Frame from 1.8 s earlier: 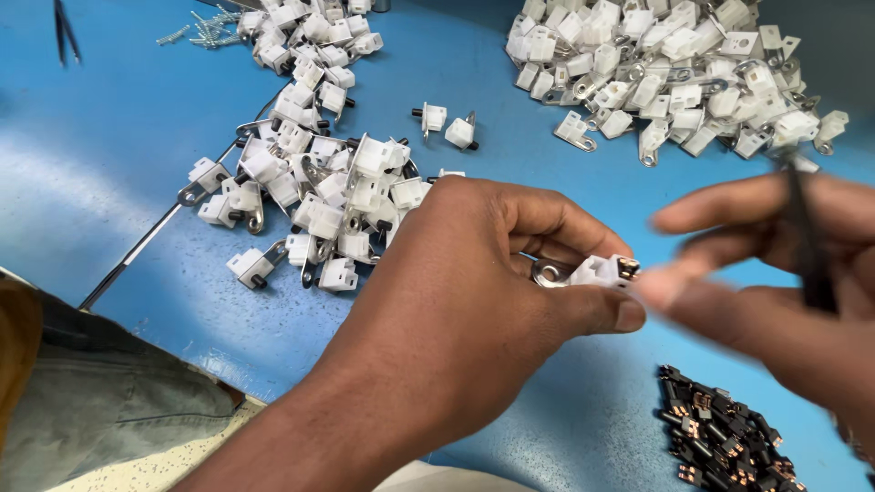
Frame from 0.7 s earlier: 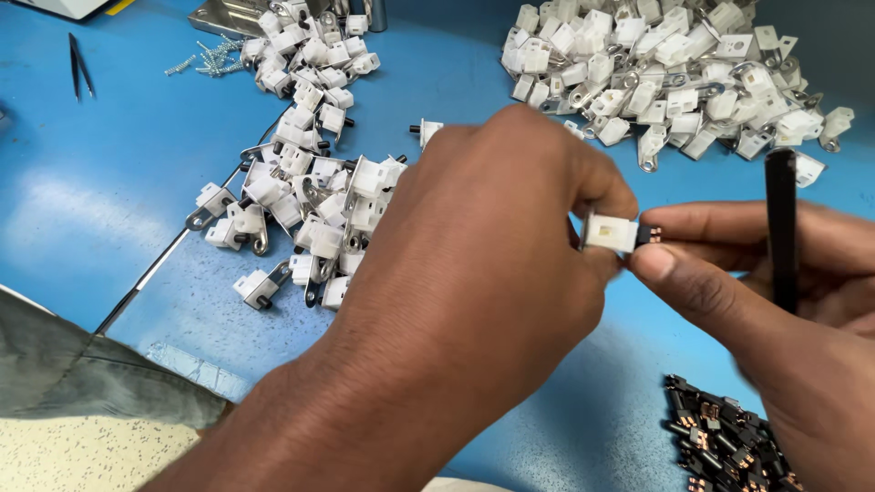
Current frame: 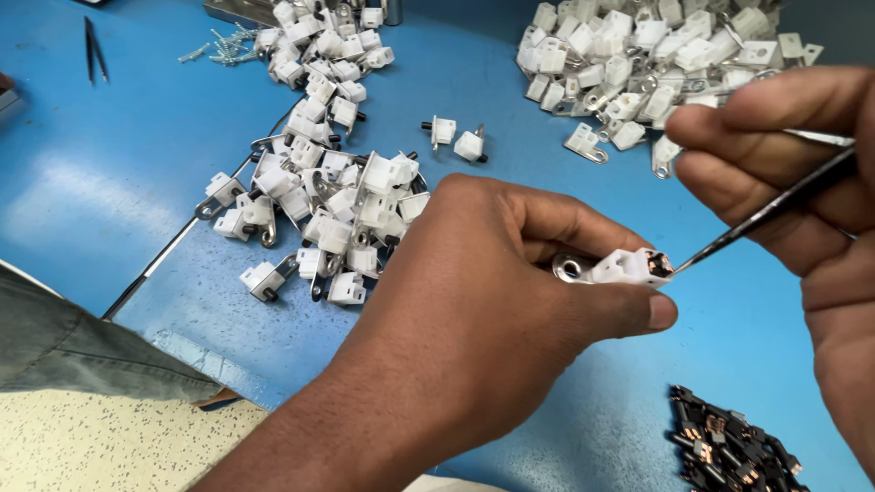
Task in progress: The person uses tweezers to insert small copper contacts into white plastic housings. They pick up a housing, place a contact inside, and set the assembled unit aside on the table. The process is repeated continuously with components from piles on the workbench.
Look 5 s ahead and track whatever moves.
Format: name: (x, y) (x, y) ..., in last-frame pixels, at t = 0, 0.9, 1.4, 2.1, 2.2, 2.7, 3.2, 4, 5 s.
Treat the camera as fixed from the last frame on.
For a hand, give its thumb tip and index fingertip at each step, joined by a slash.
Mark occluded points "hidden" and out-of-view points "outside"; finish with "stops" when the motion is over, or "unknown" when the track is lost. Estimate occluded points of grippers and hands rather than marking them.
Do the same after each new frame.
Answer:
black metal tweezers: (779, 208) (757, 205) (644, 123) (711, 344) (734, 371) (730, 266) outside outside (736, 179)
white plastic housing with metal tab: (619, 269) (637, 247) (344, 87) hidden hidden hidden hidden hidden hidden
black plunger with copper contact: (659, 265) (670, 243) hidden hidden hidden hidden hidden hidden hidden
white plastic housing with metal tab: (585, 142) (585, 142) (587, 146) (609, 348) (592, 397) (632, 405) (695, 276) (836, 368) hidden
white plastic housing with metal tab: (664, 154) (664, 154) (664, 154) (664, 154) (664, 154) (664, 154) (664, 154) (664, 154) (675, 177)
left hand: (659, 320)/(640, 304) (672, 300)/(649, 277) (365, 118)/(365, 84) (632, 399)/(619, 372) (622, 438)/(607, 414) (665, 475)/(628, 446) (845, 385)/(782, 367) outside/(870, 421) (413, 130)/(391, 103)
right hand: outside/(777, 122) (858, 127)/(723, 132) (609, 148)/(638, 119) (689, 389)/(679, 367) (671, 395)/(677, 373) (680, 313)/(695, 303) (754, 277)/(735, 267) outside (664, 197)/(694, 217)

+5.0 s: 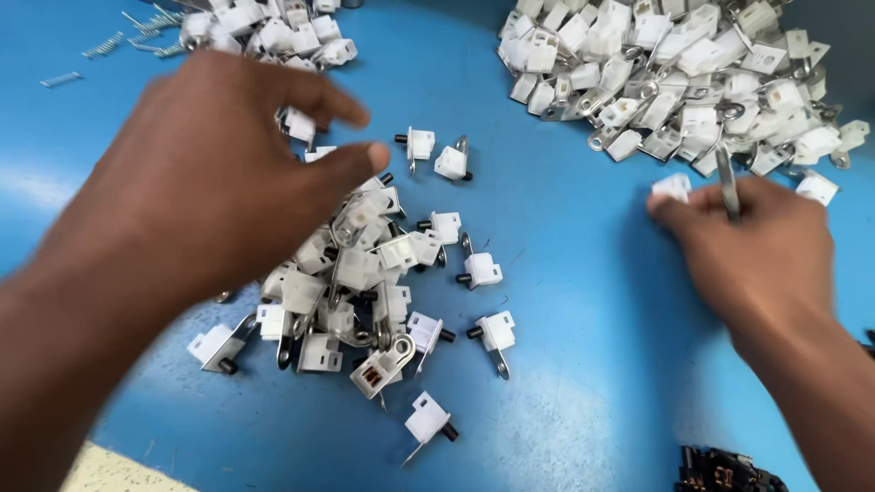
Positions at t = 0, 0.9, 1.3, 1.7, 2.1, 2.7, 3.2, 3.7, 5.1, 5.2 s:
black metal tweezers: (729, 184) outside outside outside outside outside outside outside outside outside
white plastic housing with metal tab: (671, 189) (603, 475) outside outside outside outside outside outside outside outside
black plunger with copper contact: hidden hidden hidden outside outside hidden hidden outside (858, 488) (844, 445)
left hand: (386, 150)/(357, 113) (605, 416)/(584, 433) outside/(650, 483) outside outside outside outside outside outside outside/(822, 488)
right hand: (655, 203)/(684, 222) (747, 439)/(764, 430) (755, 467)/(764, 458) outside outside outside outside outside outside unknown

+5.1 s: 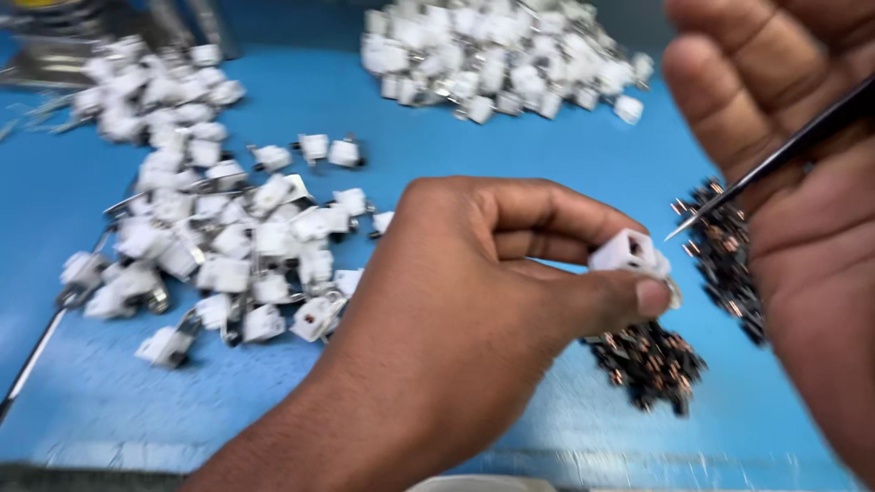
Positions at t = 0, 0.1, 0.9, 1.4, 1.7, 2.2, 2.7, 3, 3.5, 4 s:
black metal tweezers: (779, 157) (728, 144) (526, 92) (541, 105) (599, 241) (706, 260) (718, 207) (733, 140) (651, 152) (614, 187)
white plastic housing with metal tab: (630, 258) (615, 242) hidden hidden hidden hidden hidden hidden hidden hidden
white plastic housing with metal tab: hidden hidden (490, 115) (512, 141) (519, 273) (521, 306) (548, 248) (528, 242) (547, 239) (409, 191)
black plunger with copper contact: (636, 247) (624, 227) hidden hidden hidden hidden hidden hidden hidden hidden
black plunger with copper contact: hidden hidden hidden hidden hidden hidden (620, 209) (553, 234) (573, 229) hidden
left hand: (664, 295)/(636, 272) (649, 282)/(621, 259) (275, 193)/(268, 195) (307, 140)/(302, 133) (518, 273)/(492, 265) (545, 325)/(524, 331) (572, 277)/(563, 268) (557, 264)/(548, 252) (567, 268)/(556, 250) (424, 200)/(425, 200)
right hand: outside/(840, 29) outside (497, 124)/(526, 143) (525, 142)/(539, 162) (566, 280)/(571, 266) (666, 302)/(702, 310) (644, 216)/(654, 199) (637, 205)/(619, 180) (693, 35)/(613, 68) (575, 119)/(562, 100)

